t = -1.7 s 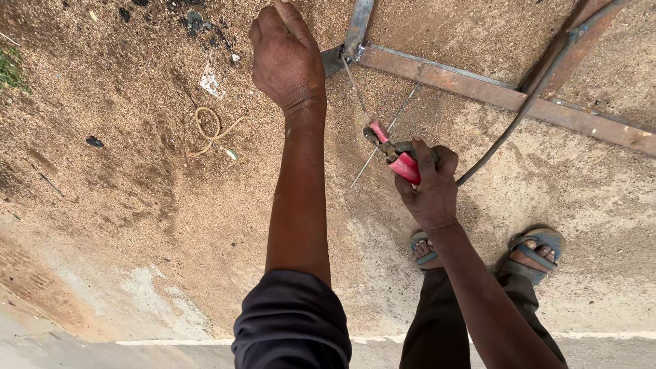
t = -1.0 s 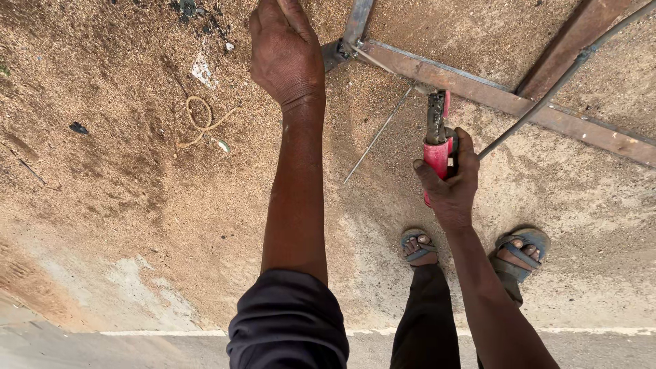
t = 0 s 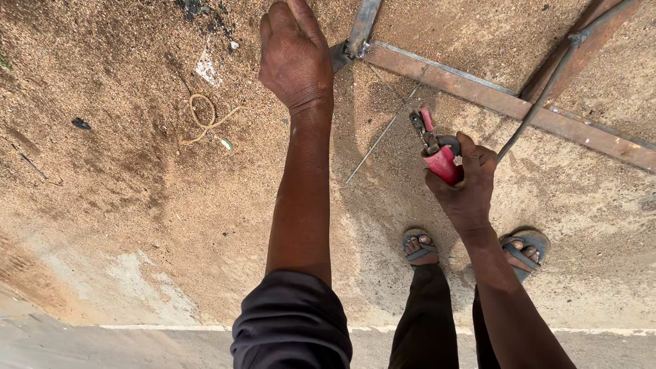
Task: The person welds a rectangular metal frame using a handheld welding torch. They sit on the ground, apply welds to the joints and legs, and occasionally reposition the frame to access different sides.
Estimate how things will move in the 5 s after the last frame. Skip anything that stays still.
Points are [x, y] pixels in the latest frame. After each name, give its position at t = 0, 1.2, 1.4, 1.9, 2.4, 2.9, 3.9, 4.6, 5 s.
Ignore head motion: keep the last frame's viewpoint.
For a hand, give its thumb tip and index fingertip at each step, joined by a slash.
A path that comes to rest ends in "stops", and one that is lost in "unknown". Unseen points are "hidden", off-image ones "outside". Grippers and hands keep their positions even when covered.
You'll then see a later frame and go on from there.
red welding electrode holder with cable: [438, 156] [455, 145] [436, 135] [452, 144] [447, 145] [443, 143] [442, 139] stops
left hand: [297, 4]/[285, 7] [301, 3]/[284, 6] [296, 5]/[283, 8] [299, 7]/[282, 10] [299, 7]/[284, 11] [297, 12]/[286, 20] [298, 13]/[288, 26] [301, 14]/[293, 30] [300, 13]/[286, 21]
right hand: [431, 174]/[460, 137] [435, 157]/[462, 123] [417, 148]/[445, 113] [430, 155]/[455, 126] [425, 156]/[453, 125] [422, 154]/[454, 120] [419, 151]/[453, 118] [425, 148]/[452, 116] [424, 147]/[450, 115]

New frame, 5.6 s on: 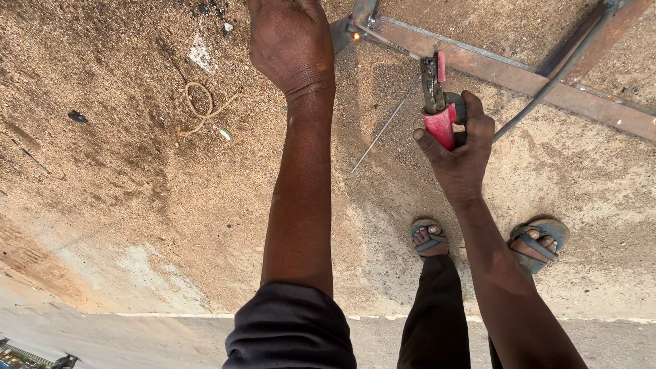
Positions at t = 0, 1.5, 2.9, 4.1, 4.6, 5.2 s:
red welding electrode holder with cable: [438, 119] [434, 112] [431, 109] [428, 106] [405, 111] [611, 235]
right hand: [417, 132]/[465, 93] [412, 127]/[461, 87] [409, 121]/[457, 82] [406, 120]/[455, 79] [391, 131]/[439, 87] [634, 225]/[632, 223]

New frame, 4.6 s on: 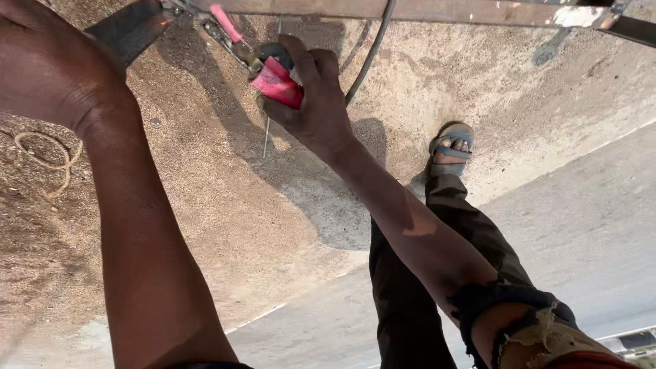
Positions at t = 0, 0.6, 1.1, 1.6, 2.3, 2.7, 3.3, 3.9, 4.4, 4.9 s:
red welding electrode holder with cable: [269, 78] [496, 134] [613, 122] [602, 126] [575, 108] [596, 121] [620, 129] [581, 120] [576, 119] [582, 117]
right hand: [265, 105]/[290, 38] [509, 118]/[509, 115] [607, 117]/[636, 126] [566, 130]/outside [543, 116]/[615, 120] [564, 117]/[627, 136] [599, 134]/[639, 137] [560, 134]/[623, 126] [554, 134]/[615, 129] [559, 130]/[622, 127]

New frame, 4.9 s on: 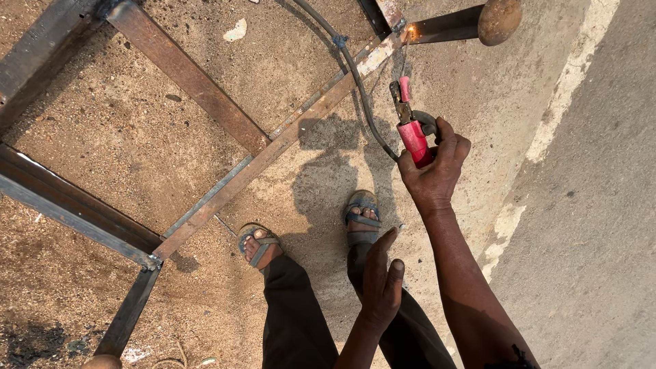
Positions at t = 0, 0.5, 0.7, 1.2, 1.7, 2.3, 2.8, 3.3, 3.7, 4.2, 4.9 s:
red welding electrode holder with cable: [411, 134] [412, 131] [412, 130] [412, 129] [412, 129] [413, 127] [412, 126] [422, 112] [443, 92] [447, 77] [449, 75]
right hand: [410, 151]/[442, 119] [410, 151]/[443, 116] [410, 150]/[443, 115] [410, 148]/[443, 114] [410, 147]/[444, 114] [411, 145]/[443, 111] [411, 144]/[443, 110] [420, 136]/[457, 95] [441, 116]/[482, 73] [446, 100]/[486, 55] [450, 100]/[488, 56]

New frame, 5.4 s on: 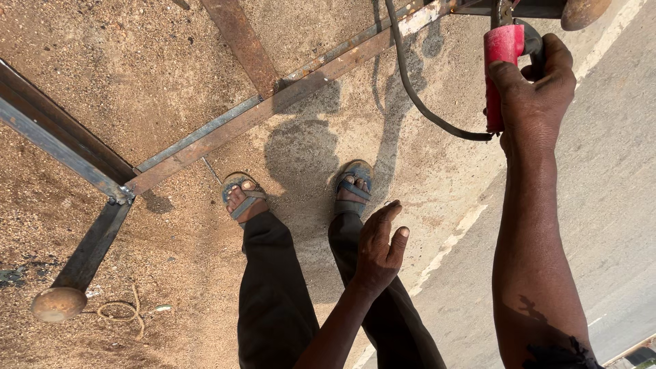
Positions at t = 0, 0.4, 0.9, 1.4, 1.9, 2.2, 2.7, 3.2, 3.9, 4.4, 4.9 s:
red welding electrode holder with cable: [503, 49] [505, 50] [503, 55] [502, 52] [469, 67] [479, 56] [501, 58] [502, 53] [501, 50] stops
right hand: [499, 74]/[547, 40] [497, 77]/[546, 44] [493, 82]/[543, 48] [495, 78]/[545, 45] [468, 89]/[510, 47] [469, 83]/[524, 40] [493, 79]/[546, 43] [493, 76]/[545, 37] [493, 72]/[543, 37] stops

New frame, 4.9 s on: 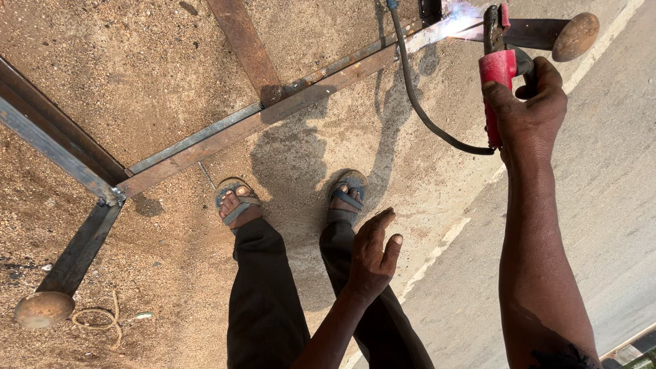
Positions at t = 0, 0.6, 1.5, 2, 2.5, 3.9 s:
red welding electrode holder with cable: [497, 71] [492, 70] [496, 66] [484, 156] [402, 252] [373, 250]
left hand: [398, 236]/[393, 214] [398, 235]/[393, 214] [398, 237]/[392, 215] [368, 232]/[365, 216] [333, 232]/[338, 224] [320, 245]/[325, 236]
right hand: [489, 92]/[535, 62] [485, 90]/[531, 60] [491, 85]/[536, 55] [478, 169]/[500, 143] [397, 258]/[388, 241] [353, 271]/[361, 236]

